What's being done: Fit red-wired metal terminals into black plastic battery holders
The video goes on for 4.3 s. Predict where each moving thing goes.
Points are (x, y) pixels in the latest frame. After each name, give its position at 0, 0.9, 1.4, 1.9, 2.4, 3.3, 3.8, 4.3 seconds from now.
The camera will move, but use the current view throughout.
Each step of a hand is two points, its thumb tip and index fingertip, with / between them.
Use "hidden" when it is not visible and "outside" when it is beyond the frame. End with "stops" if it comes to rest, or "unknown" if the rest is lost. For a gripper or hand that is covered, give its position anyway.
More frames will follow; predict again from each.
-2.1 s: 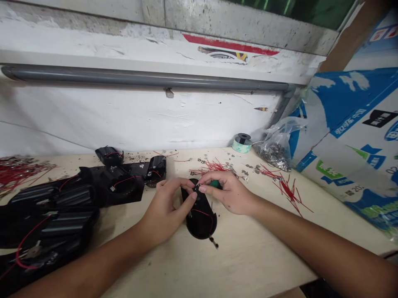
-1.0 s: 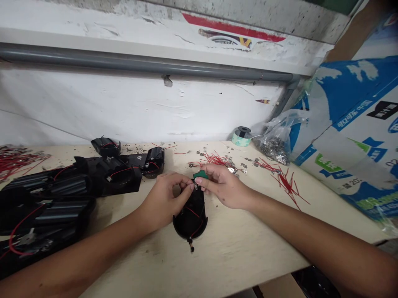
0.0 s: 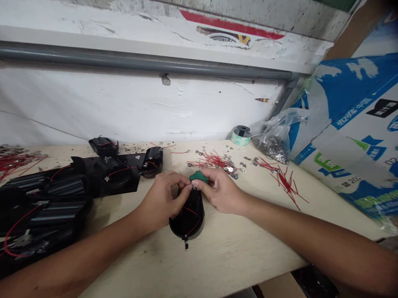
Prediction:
black plastic battery holder: (188, 210) (188, 210) (200, 193) (200, 189) (198, 191) (204, 203) stops
small green-handled tool: (198, 177) (210, 178) (216, 179) (217, 178) (215, 170) hidden hidden hidden
left hand: (192, 185)/(192, 191) (190, 183)/(191, 187) (181, 176)/(189, 170) (184, 184)/(193, 182) (190, 182)/(195, 184) (196, 193)/(201, 194) (198, 195)/(196, 199) (195, 191)/(196, 195)
right hand: (193, 180)/(200, 188) (192, 183)/(203, 190) (201, 170)/(209, 176) (202, 167)/(212, 175) (201, 167)/(212, 177) (199, 176)/(209, 183) stops

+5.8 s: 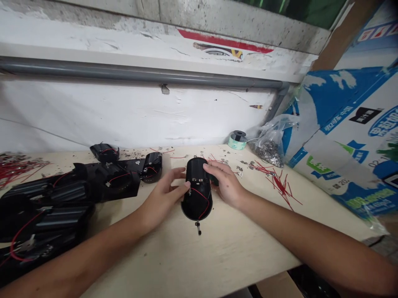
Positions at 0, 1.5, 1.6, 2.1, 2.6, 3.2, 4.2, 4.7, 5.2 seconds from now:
black plastic battery holder: (197, 189) (196, 194) (197, 195) (196, 196) (194, 195) (195, 199) (196, 201) (202, 167) (206, 166)
small green-handled tool: (213, 179) (207, 178) (207, 178) (208, 179) (208, 181) (208, 182) (208, 183) (217, 176) (225, 169)
left hand: (191, 182)/(191, 172) (194, 187)/(196, 181) (195, 187)/(196, 182) (196, 187)/(196, 185) (191, 186)/(194, 185) (196, 190)/(198, 187) (197, 194)/(201, 186) (181, 176)/(180, 172) (174, 169)/(170, 170)
right hand: (202, 166)/(207, 176) (192, 187)/(192, 183) (192, 187)/(192, 185) (192, 187)/(192, 184) (194, 186)/(196, 185) (191, 191)/(194, 188) (191, 194)/(193, 190) (208, 159)/(213, 166) (215, 154)/(220, 164)

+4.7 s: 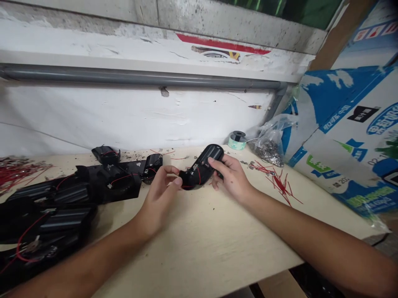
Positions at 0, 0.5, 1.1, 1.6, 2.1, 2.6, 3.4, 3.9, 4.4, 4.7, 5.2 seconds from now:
black plastic battery holder: (201, 167) (206, 167) (201, 181) (205, 172) (207, 176) (207, 176) (200, 199) (203, 194) (206, 190) (207, 190) (210, 192)
small green-handled tool: (216, 176) (224, 169) hidden hidden hidden hidden hidden hidden hidden hidden hidden
left hand: (181, 177)/(180, 172) (174, 170)/(171, 171) (192, 191)/(192, 186) (186, 193)/(189, 179) (179, 181)/(183, 173) (176, 180)/(175, 158) (191, 192)/(197, 193) (193, 194)/(202, 198) (194, 197)/(210, 196) (187, 195)/(205, 184) (192, 201)/(214, 191)
right hand: (208, 159)/(212, 167) (214, 155)/(219, 165) (203, 167)/(208, 176) (208, 160)/(213, 170) (211, 160)/(216, 169) (211, 160)/(217, 169) (198, 178)/(208, 187) (202, 174)/(211, 183) (205, 170)/(214, 179) (210, 171)/(214, 180) (211, 171)/(216, 182)

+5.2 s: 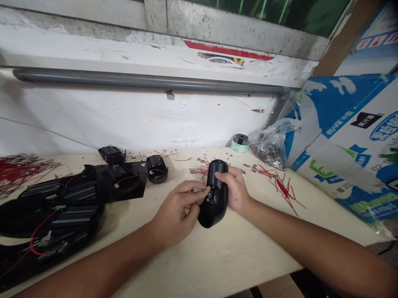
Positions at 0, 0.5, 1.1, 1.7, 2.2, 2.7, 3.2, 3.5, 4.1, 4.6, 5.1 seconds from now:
black plastic battery holder: (214, 194) (212, 193) (203, 195) (197, 199) (200, 199) (199, 200) (192, 198) (197, 198) stops
small green-handled tool: hidden hidden hidden (223, 173) (228, 169) (209, 202) (219, 187) (214, 172) (200, 177) stops
red-wired metal terminal: hidden hidden hidden (216, 171) (219, 158) (188, 197) (188, 176) (190, 182) (193, 188) stops
left hand: (197, 202)/(219, 193) (198, 194)/(212, 189) (196, 184)/(194, 188) (187, 189)/(187, 181) (189, 180)/(190, 177) (194, 177)/(193, 181) (190, 174)/(189, 182) (194, 181)/(195, 188) (192, 191)/(195, 202) (191, 191)/(192, 205) (192, 191)/(193, 206)
right hand: (215, 173)/(221, 184) (214, 172)/(219, 182) (210, 165)/(214, 180) (218, 173)/(214, 174) (221, 154)/(221, 159) (194, 201)/(190, 199) (202, 187)/(198, 181) (209, 169)/(207, 166) (195, 181)/(201, 191) stops

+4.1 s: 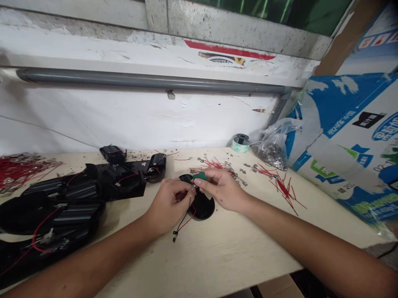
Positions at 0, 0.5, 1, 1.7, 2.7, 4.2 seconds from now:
small green-handled tool: (200, 176) (199, 178) (199, 178) (202, 179) (216, 171) (213, 179)
red-wired metal terminal: (193, 187) (193, 188) (194, 189) (195, 189) (186, 180) (188, 189)
left hand: (192, 190)/(195, 202) (191, 191)/(192, 205) (192, 190)/(192, 205) (197, 191)/(197, 204) (195, 183)/(195, 189) (195, 190)/(198, 190)
right hand: (195, 180)/(201, 191) (194, 182)/(199, 191) (194, 181)/(202, 192) (194, 182)/(201, 192) (211, 173)/(206, 173) (200, 180)/(198, 183)

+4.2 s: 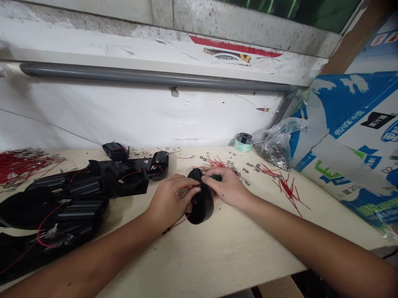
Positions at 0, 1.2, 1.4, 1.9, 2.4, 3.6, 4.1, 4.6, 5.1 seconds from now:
black plastic battery holder: (200, 197) (200, 195) (200, 195) (200, 195) (200, 195) (200, 196) (200, 197) (201, 186) (199, 188)
red-wired metal terminal: (192, 187) (188, 176) (185, 169) (195, 187) (196, 187) (196, 187) (196, 186) (199, 177) hidden
left hand: (198, 188)/(201, 188) (188, 177)/(190, 192) (189, 176)/(195, 184) (199, 187)/(203, 187) (199, 188)/(205, 186) (198, 188)/(201, 190) (201, 187)/(202, 189) (197, 176)/(192, 167) (201, 180)/(202, 172)
right hand: (203, 178)/(201, 181) (204, 180)/(202, 180) (203, 180)/(202, 181) (203, 180)/(202, 180) (204, 179)/(202, 181) (203, 179)/(202, 181) (202, 180)/(202, 181) (205, 171)/(206, 174) (209, 167)/(206, 159)

